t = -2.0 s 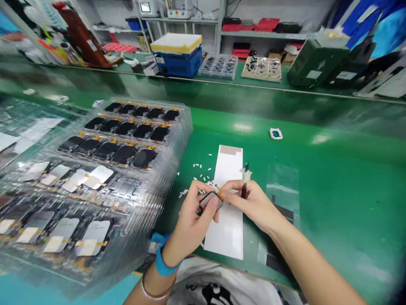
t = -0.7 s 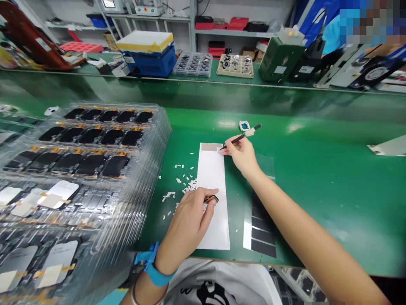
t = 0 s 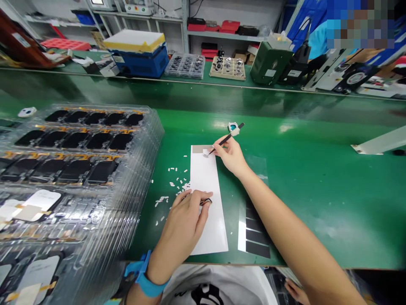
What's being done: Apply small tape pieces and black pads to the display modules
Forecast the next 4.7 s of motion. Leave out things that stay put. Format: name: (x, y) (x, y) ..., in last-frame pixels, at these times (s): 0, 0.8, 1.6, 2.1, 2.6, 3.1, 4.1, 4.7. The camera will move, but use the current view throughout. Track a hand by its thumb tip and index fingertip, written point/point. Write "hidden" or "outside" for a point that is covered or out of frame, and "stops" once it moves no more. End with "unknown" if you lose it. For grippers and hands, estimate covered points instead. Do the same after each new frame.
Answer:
black tweezers with taped grip: (226, 138) (254, 198) (253, 199) (314, 193) (283, 176) (283, 176) (288, 217) (269, 214)
display module with orange flex cable: (206, 202) (198, 204) (199, 205) (203, 207) (245, 217) (245, 215) (213, 208) (210, 200)
small gray tape piece: (206, 152) (202, 206) (202, 206) hidden hidden hidden hidden hidden
left hand: (207, 204)/(212, 201) (193, 196)/(201, 198) (198, 197)/(200, 200) (210, 204)/(203, 204) (244, 223)/(251, 216) (243, 221)/(250, 212) (220, 205)/(231, 185) (212, 202)/(216, 174)
right hand: (210, 141)/(217, 142) (230, 195)/(234, 196) (229, 195)/(234, 197) (280, 185)/(287, 186) (261, 179)/(268, 177) (261, 179)/(267, 178) (242, 212)/(257, 209) (230, 204)/(241, 203)

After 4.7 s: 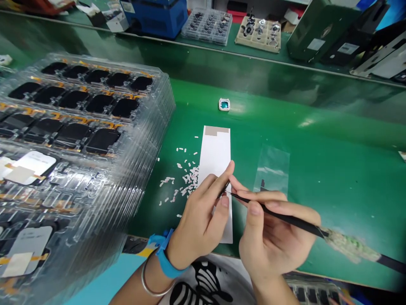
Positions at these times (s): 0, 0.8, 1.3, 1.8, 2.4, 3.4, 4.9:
black tweezers with taped grip: (312, 229) (308, 228) (313, 226) (322, 209) (286, 226) (54, 163) (114, 219)
display module with orange flex cable: (223, 191) (223, 191) (224, 190) (220, 192) (230, 191) (43, 245) (64, 189)
small gray tape piece: hidden hidden hidden (222, 197) hidden hidden (60, 198)
left hand: (226, 195)/(235, 162) (224, 194)/(234, 162) (227, 192)/(235, 162) (216, 180)/(237, 182) (223, 200)/(220, 215) unknown
right hand: (251, 202)/(272, 206) (247, 203)/(265, 207) (251, 201)/(268, 205) (268, 195)/(262, 197) (239, 202)/(244, 209) (72, 167)/(56, 152) (101, 211)/(84, 201)

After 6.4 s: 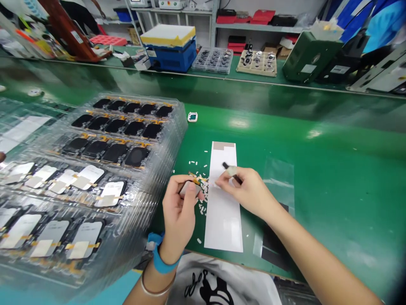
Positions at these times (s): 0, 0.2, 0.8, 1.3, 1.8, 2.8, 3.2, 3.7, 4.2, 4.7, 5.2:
black tweezers with taped grip: (233, 174) (222, 176) (250, 182) (252, 195) (246, 193) (246, 134) (245, 135) (236, 129) (296, 178) (283, 206) (281, 204)
display module with orange flex cable: (189, 189) (189, 188) (212, 198) (214, 200) (212, 198) (234, 209) (233, 202) (232, 200) (220, 198) (227, 202) (227, 202)
small gray tape piece: hidden hidden hidden hidden hidden hidden (222, 147) (222, 150) (237, 188) (230, 204) (230, 204)
left hand: (194, 182)/(196, 184) (190, 180)/(190, 182) (218, 196)/(214, 196) (216, 195)/(216, 198) (219, 197)/(215, 197) (232, 210)/(238, 209) (232, 205)/(236, 205) (231, 203)/(236, 202) (224, 190)/(221, 192) (224, 193)/(227, 197) (224, 194)/(227, 198)
right hand: (220, 183)/(218, 187) (215, 181)/(211, 185) (221, 194)/(220, 201) (223, 195)/(220, 203) (222, 195)/(222, 204) (229, 136)/(233, 138) (229, 137)/(233, 140) (219, 137)/(228, 138) (265, 171)/(270, 174) (259, 195)/(266, 202) (258, 194)/(264, 201)

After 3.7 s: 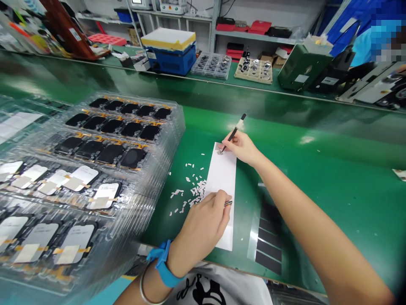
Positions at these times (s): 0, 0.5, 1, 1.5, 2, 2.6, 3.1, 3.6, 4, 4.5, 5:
black tweezers with taped grip: (233, 133) (290, 182) (277, 209) (275, 207) (281, 214) (312, 195) (308, 196) (324, 197) (363, 242) (328, 237) (329, 240)
display module with orange flex cable: (228, 202) (217, 201) (223, 204) (223, 204) (219, 203) (265, 226) (262, 224) (255, 224) (248, 210) (243, 205) (243, 203)
small gray tape piece: (219, 152) (233, 191) (226, 207) (226, 207) hidden hidden hidden hidden hidden hidden hidden
left hand: (227, 205)/(232, 205) (220, 192)/(217, 195) (220, 196)/(223, 200) (221, 196)/(223, 200) (225, 198)/(217, 201) (265, 228)/(271, 226) (263, 226)/(267, 225) (261, 224)/(263, 225) (253, 214)/(262, 197) (247, 209)/(254, 182) (246, 209)/(252, 180)
right hand: (217, 140)/(225, 141) (261, 175)/(265, 178) (255, 198)/(261, 205) (253, 197)/(259, 203) (254, 203)/(263, 209) (288, 193)/(292, 193) (286, 193)/(289, 193) (297, 193)/(304, 194) (296, 223)/(318, 226) (271, 215)/(291, 217) (272, 217)/(289, 219)

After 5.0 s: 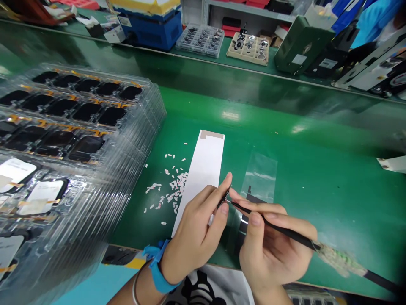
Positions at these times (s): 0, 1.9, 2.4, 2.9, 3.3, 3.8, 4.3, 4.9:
black tweezers with taped grip: (311, 244) hidden hidden (291, 225) (218, 258) (197, 230) (226, 179) (225, 190)
display module with orange flex cable: (223, 198) outside outside outside stops
display module with orange flex cable: (3, 131) hidden hidden (69, 213) (191, 205) (185, 198) (186, 197) (190, 198)

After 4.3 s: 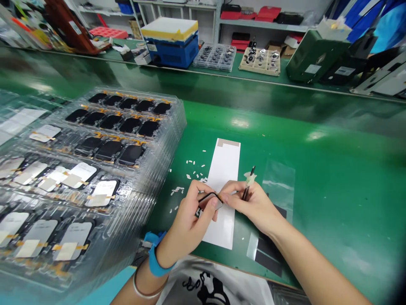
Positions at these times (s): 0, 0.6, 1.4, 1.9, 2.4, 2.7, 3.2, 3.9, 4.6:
black tweezers with taped grip: (249, 185) (246, 195) (241, 212) (258, 188) (248, 191) (247, 191) (246, 187) (248, 135) (291, 191)
display module with orange flex cable: (210, 200) (213, 202) (210, 198) (214, 203) (215, 206) (215, 205) (217, 206) (228, 207) (213, 200)
small gray tape piece: hidden hidden (220, 145) (220, 145) (220, 145) (220, 145) (220, 145) (220, 145) (228, 188)
left hand: (214, 198)/(211, 198) (216, 197)/(213, 200) (215, 196)/(211, 194) (215, 200)/(216, 200) (220, 207)/(220, 206) (219, 205)/(219, 204) (224, 206)/(220, 203) (228, 209)/(231, 213) (218, 197)/(217, 195)
right hand: (218, 196)/(220, 204) (222, 198)/(221, 208) (226, 207)/(220, 205) (233, 193)/(231, 197) (223, 205)/(224, 209) (223, 205)/(223, 208) (223, 203)/(225, 210) (229, 135)/(235, 136) (259, 184)/(267, 185)

